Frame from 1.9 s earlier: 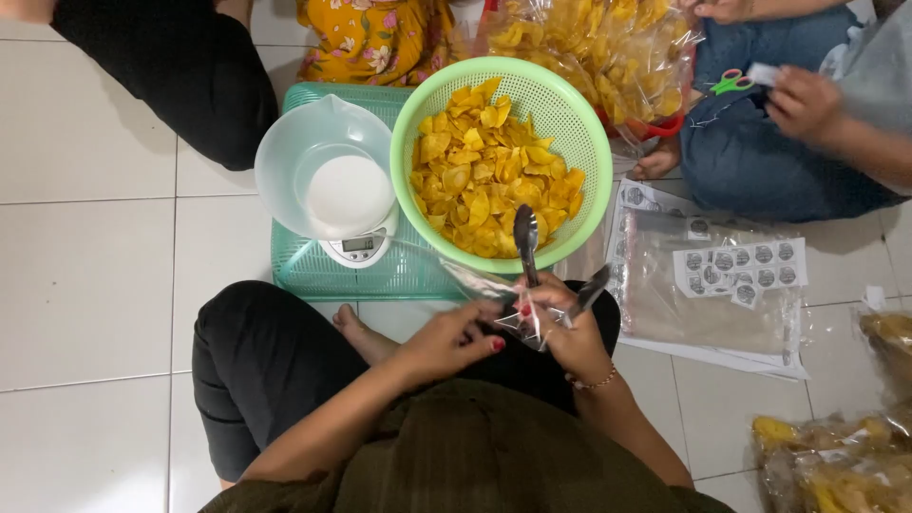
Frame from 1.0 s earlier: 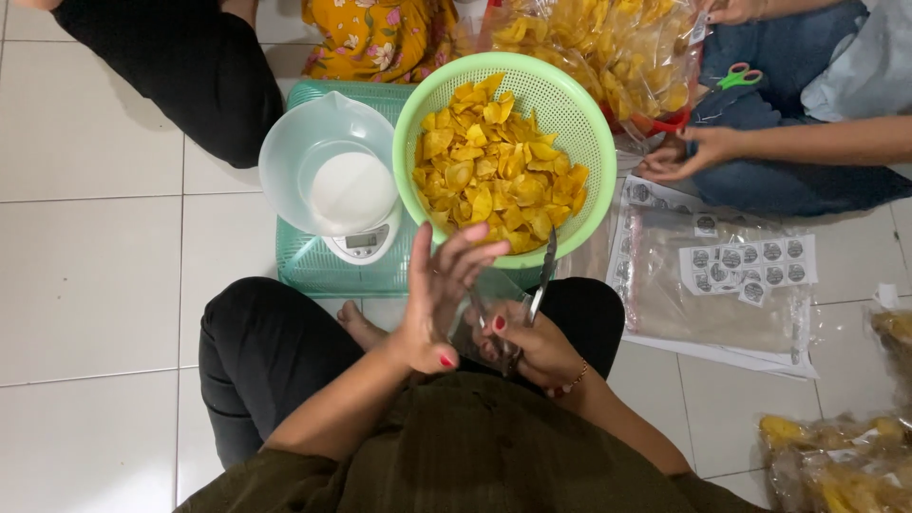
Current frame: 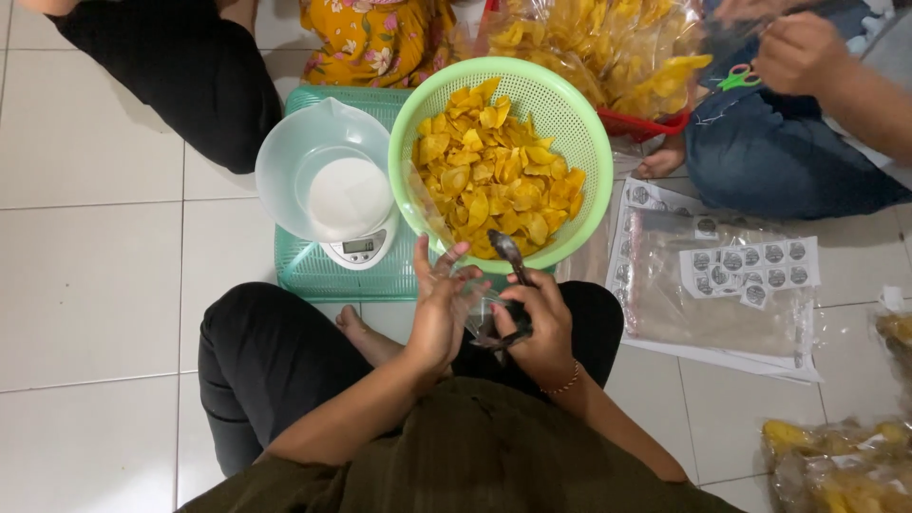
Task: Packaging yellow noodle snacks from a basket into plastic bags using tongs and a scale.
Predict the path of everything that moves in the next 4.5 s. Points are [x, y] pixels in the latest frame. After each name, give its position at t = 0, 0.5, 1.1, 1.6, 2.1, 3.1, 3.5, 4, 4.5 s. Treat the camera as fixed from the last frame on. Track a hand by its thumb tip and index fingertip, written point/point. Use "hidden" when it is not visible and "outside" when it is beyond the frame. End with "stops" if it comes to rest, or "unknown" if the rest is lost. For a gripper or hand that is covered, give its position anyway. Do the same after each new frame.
metal tongs: [513, 292] [497, 283] [511, 262] [520, 257] [490, 282] [506, 252] [515, 243] [505, 206] [466, 192]
clear plastic bag: [456, 264] [473, 276] [483, 234] [494, 269] [472, 290] [426, 231] [433, 249] [401, 286] [380, 276]
left hand: [461, 281]/[421, 234] [489, 304]/[451, 249] [504, 297]/[504, 280] [491, 287]/[498, 292] [452, 266]/[450, 235] [413, 237]/[419, 212] [429, 251]/[431, 213] [370, 261]/[376, 232] [358, 267]/[365, 239]
right hand: [493, 301]/[501, 295] [492, 291]/[483, 285] [505, 286]/[494, 269] [510, 278]/[501, 267] [483, 296]/[473, 286] [494, 289]/[505, 295] [498, 273]/[502, 275] [497, 237]/[534, 182] [474, 216]/[489, 186]

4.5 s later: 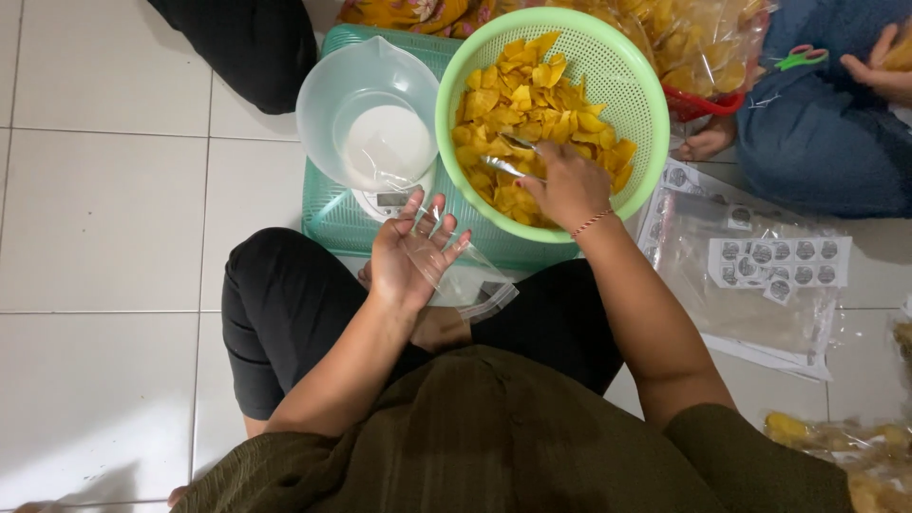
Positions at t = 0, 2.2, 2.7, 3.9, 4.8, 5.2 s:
metal tongs: [520, 158] [623, 199] [622, 189] [571, 159] [578, 157] [550, 173]
clear plastic bag: [430, 235] hidden hidden [387, 95] [374, 118] [417, 109]
right hand: [526, 183]/[544, 154] [615, 212]/[638, 195] [629, 213]/[646, 201] [587, 177]/[600, 157] [588, 180]/[595, 151] [561, 190]/[566, 159]

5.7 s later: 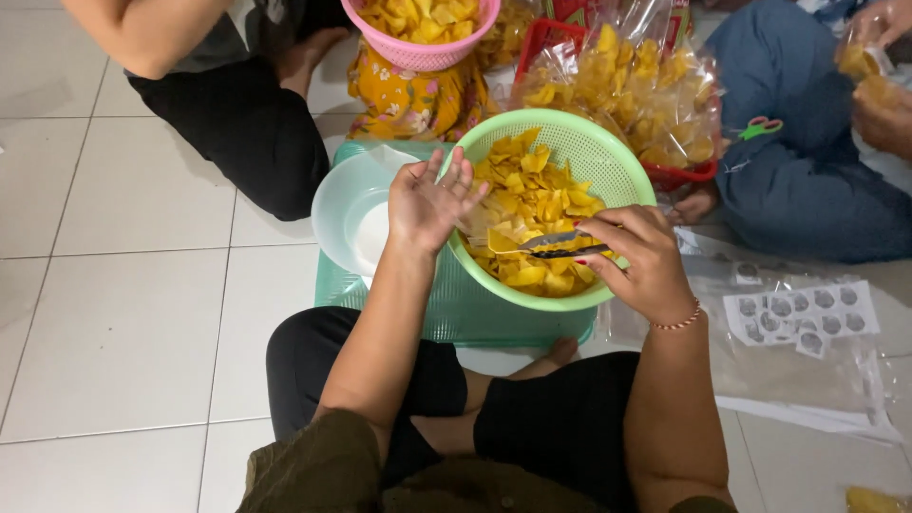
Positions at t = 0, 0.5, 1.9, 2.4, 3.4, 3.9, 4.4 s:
metal tongs: [563, 245] [557, 225] [577, 254] [575, 244] [556, 227] [565, 203] [564, 208]
clear plastic bag: [449, 200] [497, 219] [474, 166] [482, 175] [481, 188] [494, 190] [500, 188]
yellow chip: [503, 242] [496, 213] [514, 253] [517, 237] hidden hidden hidden
left hand: [423, 164]/[435, 151] [474, 183]/[478, 170] [451, 147]/[475, 121] [459, 150]/[478, 129] [443, 148]/[442, 115] [474, 158]/[468, 122] [520, 178]/[482, 147]
right hand: [581, 257]/[578, 225] [563, 239]/[567, 211] [593, 269]/[590, 238] [593, 257]/[593, 226] [565, 255]/[577, 209] [569, 230]/[593, 191] [569, 223]/[584, 200]

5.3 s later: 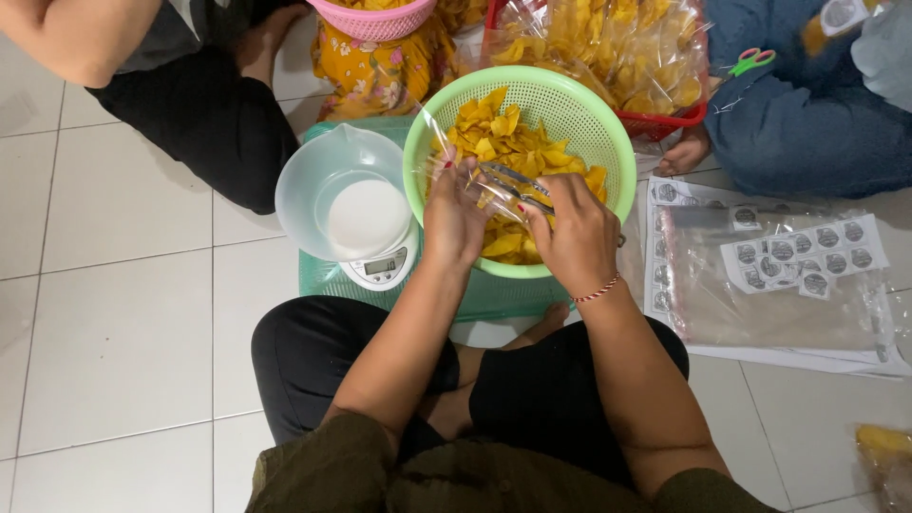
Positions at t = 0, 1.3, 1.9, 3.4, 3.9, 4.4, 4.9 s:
metal tongs: [519, 190] [576, 158] [581, 162] [556, 182] [566, 172] [545, 190] [558, 189]
clear plastic bag: [467, 174] [455, 187] [407, 194] [436, 185] [453, 172] [452, 177] [448, 170]
yellow chip: hidden hidden hidden hidden [508, 156] [475, 173] [428, 156]
left hand: [451, 166]/[452, 146] [418, 158]/[427, 144] [386, 176]/[397, 156] [406, 154]/[415, 137] [421, 141]/[427, 128] [423, 137]/[442, 128] [412, 142]/[423, 129]
right hand: [521, 203]/[540, 182] [579, 192]/[602, 158] [587, 189]/[602, 173] [581, 200]/[579, 187] [599, 198]/[588, 178] [559, 211]/[553, 181] [569, 218]/[573, 184]

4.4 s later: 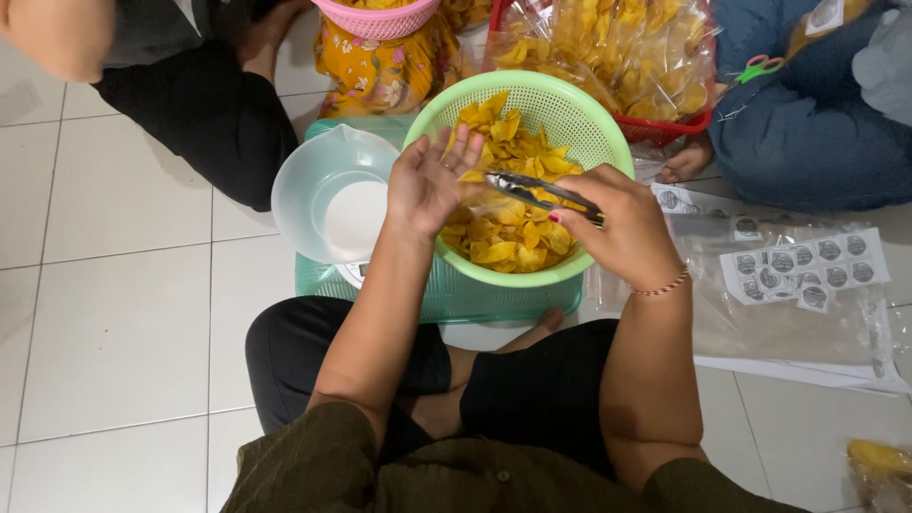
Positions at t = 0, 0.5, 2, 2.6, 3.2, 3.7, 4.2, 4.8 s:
metal tongs: [544, 195] [557, 194] [534, 210] [499, 190] [502, 198] [541, 194] [521, 197] [520, 212]
clear plastic bag: [453, 178] [449, 171] [409, 153] [439, 145] [429, 148] [423, 184] [402, 183] [406, 184]
yellow chip: [475, 177] [429, 157] [406, 156] hidden hidden hidden hidden hidden
large yellow chip: hidden hidden [479, 199] [453, 173] [428, 155] [412, 180] [391, 178] [395, 178]
left hand: [425, 137]/[444, 129] [414, 143]/[425, 129] [386, 140]/[393, 118] [440, 156]/[448, 127] [444, 158]/[453, 139] [399, 159]/[410, 141] [373, 160]/[386, 142] [379, 161]/[391, 142]
right hand: [557, 217]/[552, 187] [567, 224]/[572, 190] [575, 227]/[560, 216] [532, 209]/[519, 205] [539, 214]/[532, 209] [552, 215]/[573, 196] [542, 211]/[539, 204] [543, 222]/[544, 220]

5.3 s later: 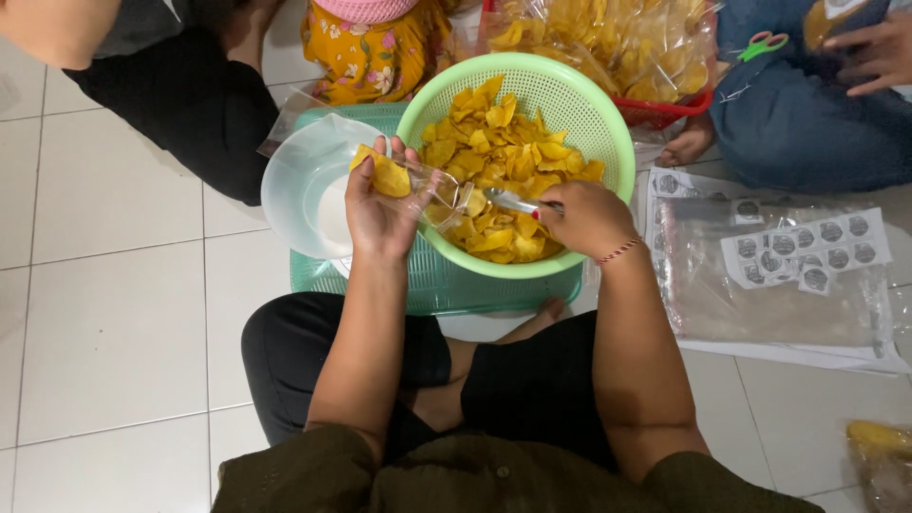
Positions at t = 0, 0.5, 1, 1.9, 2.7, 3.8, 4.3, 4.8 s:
metal tongs: [519, 202] [544, 191] [500, 193] [502, 204] [542, 149] [542, 158] [555, 145] [530, 141]
clear plastic bag: [396, 178] [397, 170] [436, 176] [436, 167] [486, 182] [475, 171] [470, 180] [476, 185]
large yellow chip: [385, 174] [388, 166] [413, 160] hidden hidden hidden hidden hidden
triangular yellow chip: [475, 202] [480, 180] [445, 183] [420, 172] [455, 172] [431, 125] [413, 144] [427, 142]
left hand: [368, 159]/[379, 139] [373, 151]/[379, 133] [420, 155]/[425, 134] [447, 168]/[447, 147] [473, 177]/[482, 178] [439, 147]/[458, 142] [400, 145]/[382, 128] [386, 140]/[397, 120]
right hand: [542, 213]/[542, 207] [580, 213]/[569, 195] [526, 208]/[522, 196] [530, 215]/[534, 219] [549, 198]/[549, 181] [543, 205]/[537, 186] [529, 220]/[536, 154] [526, 186]/[527, 135]

